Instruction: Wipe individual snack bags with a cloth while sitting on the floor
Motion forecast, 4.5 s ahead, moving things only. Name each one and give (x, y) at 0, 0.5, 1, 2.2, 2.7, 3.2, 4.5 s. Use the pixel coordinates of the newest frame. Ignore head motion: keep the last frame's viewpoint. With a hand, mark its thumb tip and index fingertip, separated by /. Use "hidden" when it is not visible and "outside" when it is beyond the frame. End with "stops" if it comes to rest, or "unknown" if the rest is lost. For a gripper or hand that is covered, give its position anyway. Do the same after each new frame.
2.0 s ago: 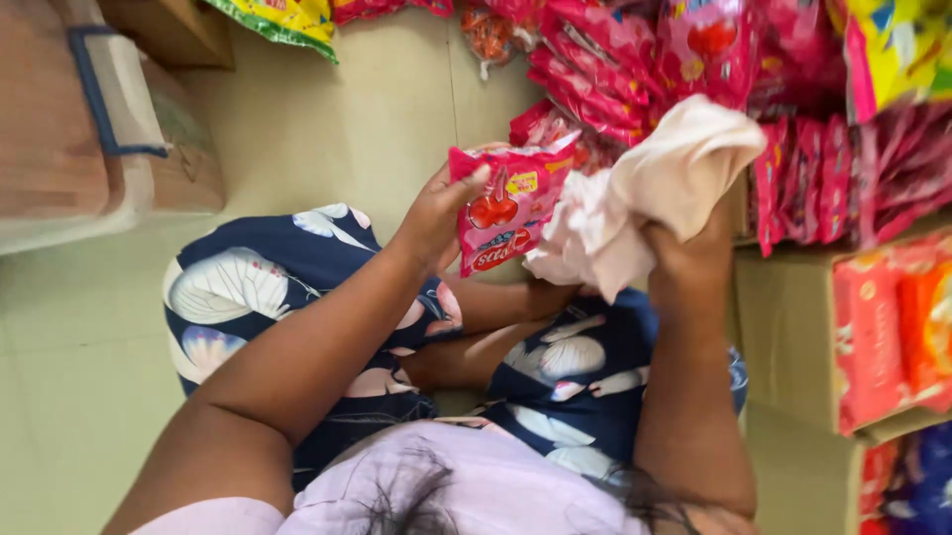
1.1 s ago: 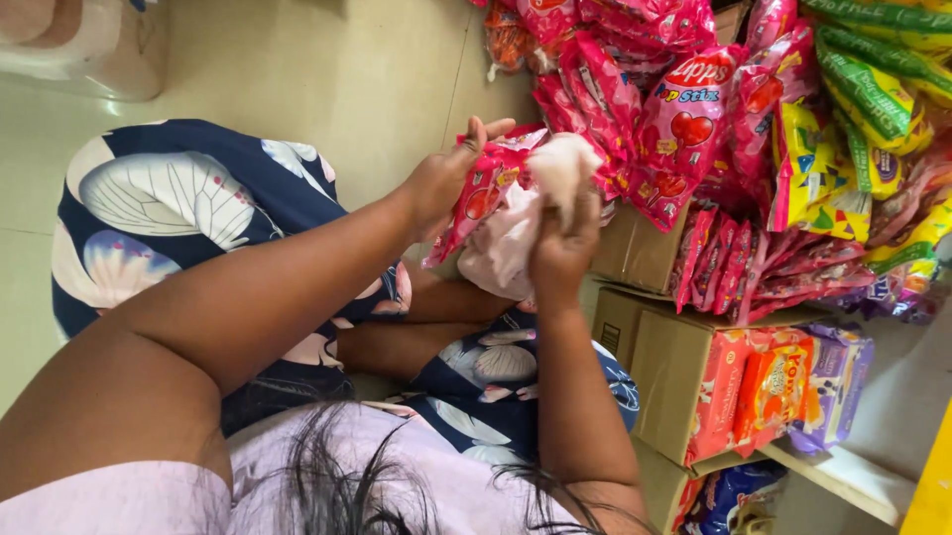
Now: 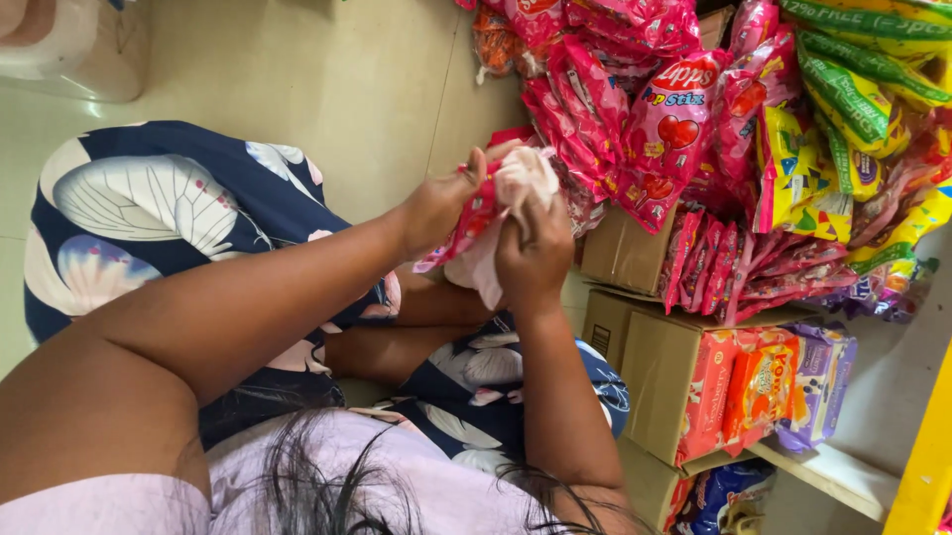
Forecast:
pink Lipps Pop Stix candy bag: (474, 211) (479, 201) (501, 203) (487, 206) (457, 159) (466, 170) (492, 206)
pale pink wiping cloth: (506, 215) (488, 227) (512, 233) (505, 242) (455, 243) (462, 221) (490, 255)
left hand: (469, 149)/(504, 138) (481, 160)/(504, 132) (484, 168)/(520, 143) (455, 131)/(503, 128) (426, 92)/(462, 74) (440, 113)/(480, 104) (461, 138)/(507, 141)
right hand: (513, 220)/(516, 181) (494, 224)/(501, 192) (540, 204)/(531, 192) (523, 211)/(527, 190) (439, 267)/(444, 216) (459, 249)/(466, 201) (511, 221)/(513, 192)

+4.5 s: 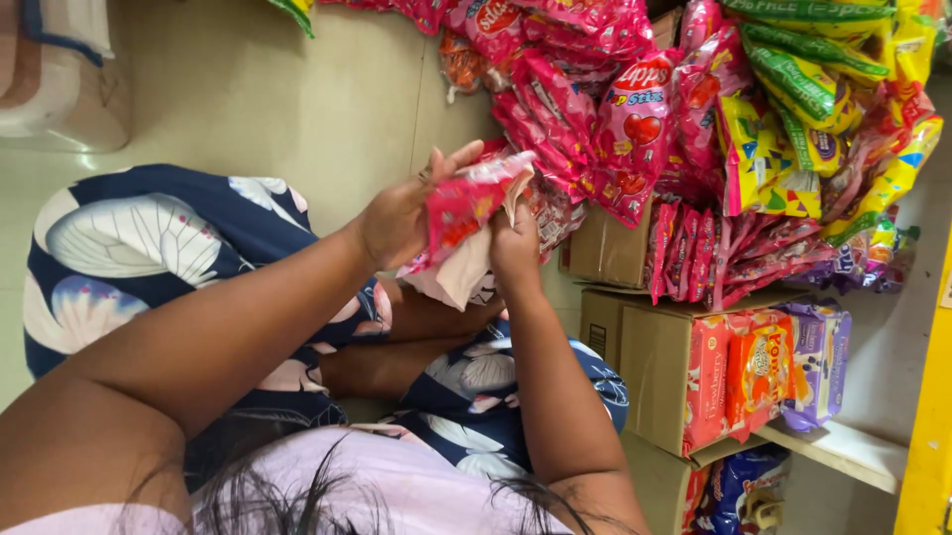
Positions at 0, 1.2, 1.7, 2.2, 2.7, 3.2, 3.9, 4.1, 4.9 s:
pink Lipps Pop Stix candy bag: (469, 205) (458, 210) (480, 212) (467, 190) (459, 173) (471, 194) (462, 158) (467, 153) (483, 167)
pale pink wiping cloth: (476, 253) (476, 236) (490, 236) (472, 228) (441, 247) (520, 237) (549, 263) (541, 263) (509, 264)
left hand: (430, 139)/(482, 137) (466, 169)/(472, 148) (492, 216)/(497, 177) (475, 180)/(480, 145) (452, 151)/(468, 134) (438, 136)/(459, 153) (410, 102)/(443, 121) (407, 98)/(447, 117) (418, 112)/(448, 137)
right hand: (495, 217)/(496, 187) (486, 218)/(498, 186) (504, 217)/(513, 182) (481, 219)/(489, 188) (446, 249)/(459, 209) (559, 197)/(572, 172) (610, 245)/(613, 214) (593, 242)/(597, 211) (551, 244)/(549, 214)

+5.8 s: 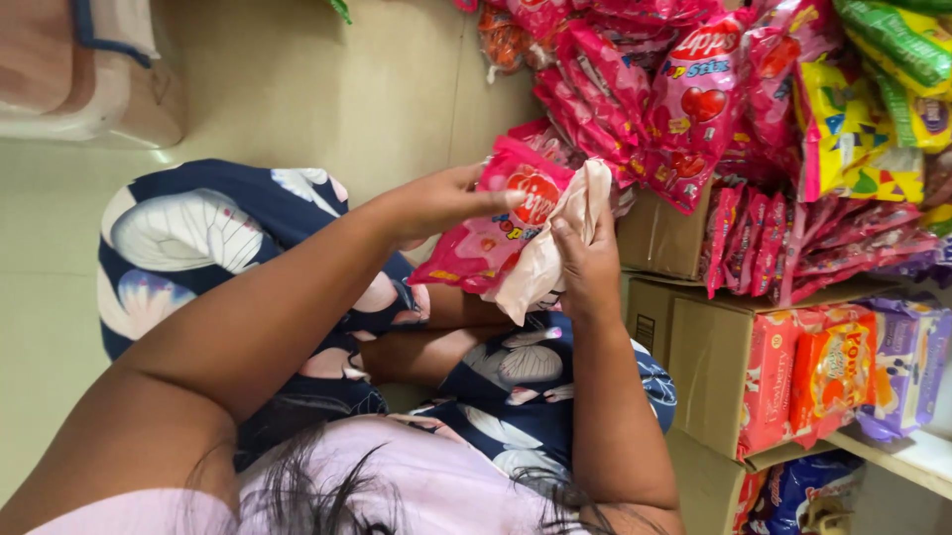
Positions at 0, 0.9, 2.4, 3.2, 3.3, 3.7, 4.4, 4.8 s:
pink Lipps Pop Stix candy bag: (495, 220) (462, 136) (474, 137) (481, 165) (483, 168) (506, 192) (509, 197) (480, 159)
pale pink wiping cloth: (550, 245) (542, 227) (551, 224) (488, 214) (478, 229) (533, 211) (541, 209) (496, 212)
left hand: (515, 200)/(520, 188) (417, 85)/(467, 98) (447, 108)/(477, 104) (476, 160)/(497, 158) (487, 176)/(502, 164) (505, 218)/(519, 168) (510, 227)/(519, 196) (468, 154)/(483, 158)
right hand: (557, 218)/(596, 182) (595, 197)/(588, 185) (598, 207)/(597, 208) (486, 227)/(508, 188) (481, 224)/(490, 188) (547, 198)/(559, 166) (554, 197)/(566, 161) (505, 211)/(522, 168)

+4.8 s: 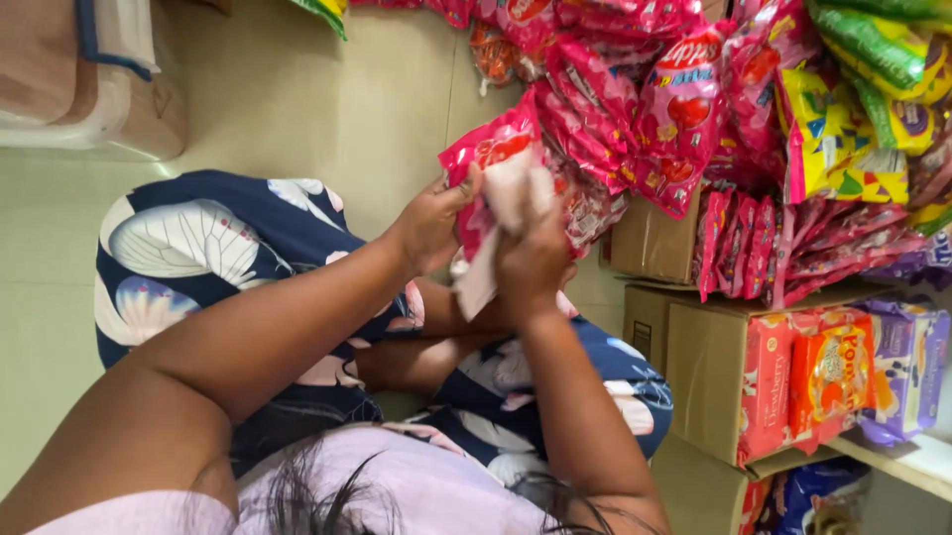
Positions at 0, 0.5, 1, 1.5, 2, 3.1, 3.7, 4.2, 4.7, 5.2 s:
pink Lipps Pop Stix candy bag: (488, 171) (480, 157) (493, 165) (515, 202) (481, 210) (486, 172) (495, 204) (492, 208) (497, 204) (474, 212)
pale pink wiping cloth: (503, 223) (465, 242) (525, 237) (513, 247) (508, 246) (484, 225) (507, 228) (505, 231) (514, 245) (510, 230)
left hand: (476, 166)/(491, 170) (462, 142)/(481, 146) (452, 130)/(477, 125) (506, 219)/(519, 189) (469, 172)/(476, 175) (484, 168)/(498, 142) (495, 188)/(525, 147) (487, 176)/(508, 150) (480, 171)/(513, 140) (441, 145)/(475, 149)
right hand: (511, 221)/(528, 181) (464, 259)/(479, 214) (564, 208)/(572, 176) (549, 219)/(568, 187) (537, 212)/(546, 179) (473, 243)/(493, 211) (502, 216)/(512, 195) (505, 221)/(518, 196) (539, 202)/(537, 179) (512, 219)/(521, 186)

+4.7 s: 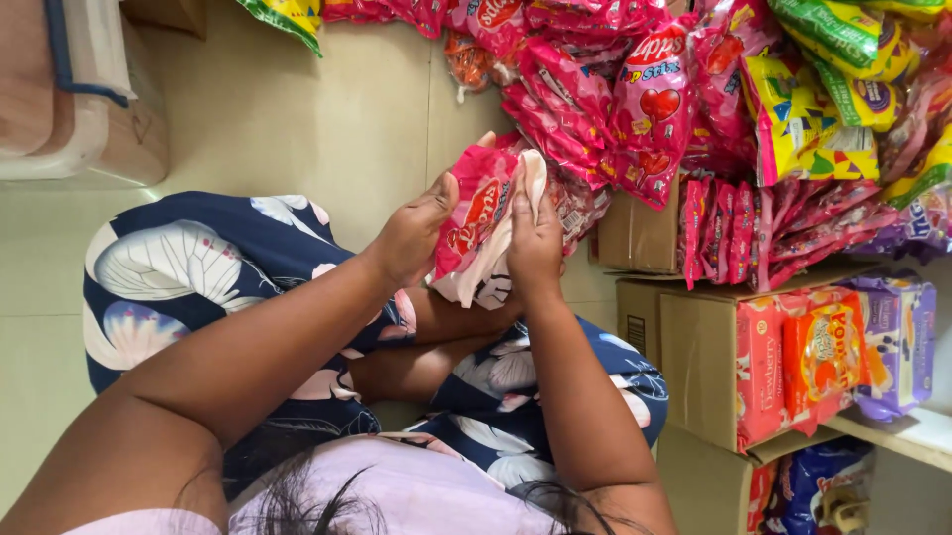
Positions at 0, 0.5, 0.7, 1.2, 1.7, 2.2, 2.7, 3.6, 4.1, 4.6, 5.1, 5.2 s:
pink Lipps Pop Stix candy bag: (476, 205) (457, 215) (448, 225) (473, 227) (441, 214) (447, 204) (452, 194) (436, 165) (453, 190) (465, 212) (460, 208) (453, 202)
pale pink wiping cloth: (498, 245) (492, 231) (469, 225) (514, 197) (450, 250) (467, 227) (478, 234) (537, 242) (475, 247) (490, 243) (475, 244) (472, 239)
left hand: (456, 173)/(488, 142) (420, 150)/(455, 152) (430, 175)/(463, 176) (448, 175)/(494, 165) (432, 171)/(463, 162) (445, 160)/(479, 154) (423, 137)/(462, 144) (406, 112)/(442, 110) (440, 151)/(468, 151) (457, 177)/(477, 176) (462, 165)/(486, 146) (450, 149)/(474, 123)
right hand: (520, 202)/(518, 179) (494, 219)/(501, 186) (463, 231)/(473, 190) (490, 208)/(505, 181) (441, 251)/(456, 219) (460, 235)/(473, 213) (484, 210)/(482, 194) (600, 203)/(601, 180) (500, 210)/(506, 197) (510, 203)/(515, 188) (487, 210)/(493, 192) (485, 211)/(495, 189)

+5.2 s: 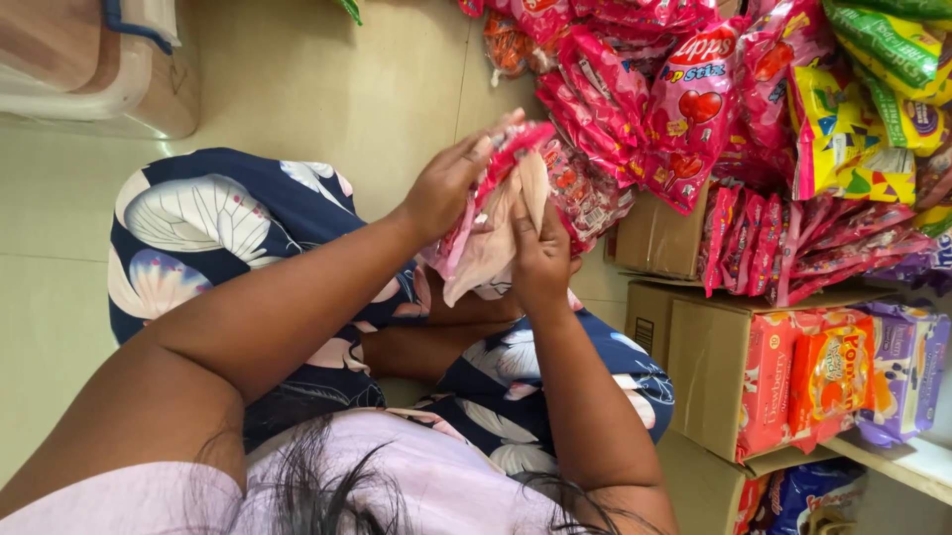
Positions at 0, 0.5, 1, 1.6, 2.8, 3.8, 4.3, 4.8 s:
pink Lipps Pop Stix candy bag: (485, 190) (522, 242) (525, 217) (533, 160) (510, 176) (491, 151) stops
pale pink wiping cloth: (498, 230) (450, 205) (563, 154) (603, 221) (521, 183) (472, 219) stops
left hand: (487, 135)/(513, 111) (525, 207)/(557, 154) (527, 195)/(509, 158) (519, 184)/(519, 147) (480, 125)/(506, 136) (447, 87)/(496, 105) (450, 90)/(477, 105) (451, 93)/(474, 109)
right hand: (514, 203)/(526, 181) (519, 214)/(514, 219) (595, 185)/(583, 171) (660, 192)/(674, 183) (503, 207)/(520, 159) (468, 250)/(464, 202) (464, 245)/(459, 206) (461, 245)/(453, 204)

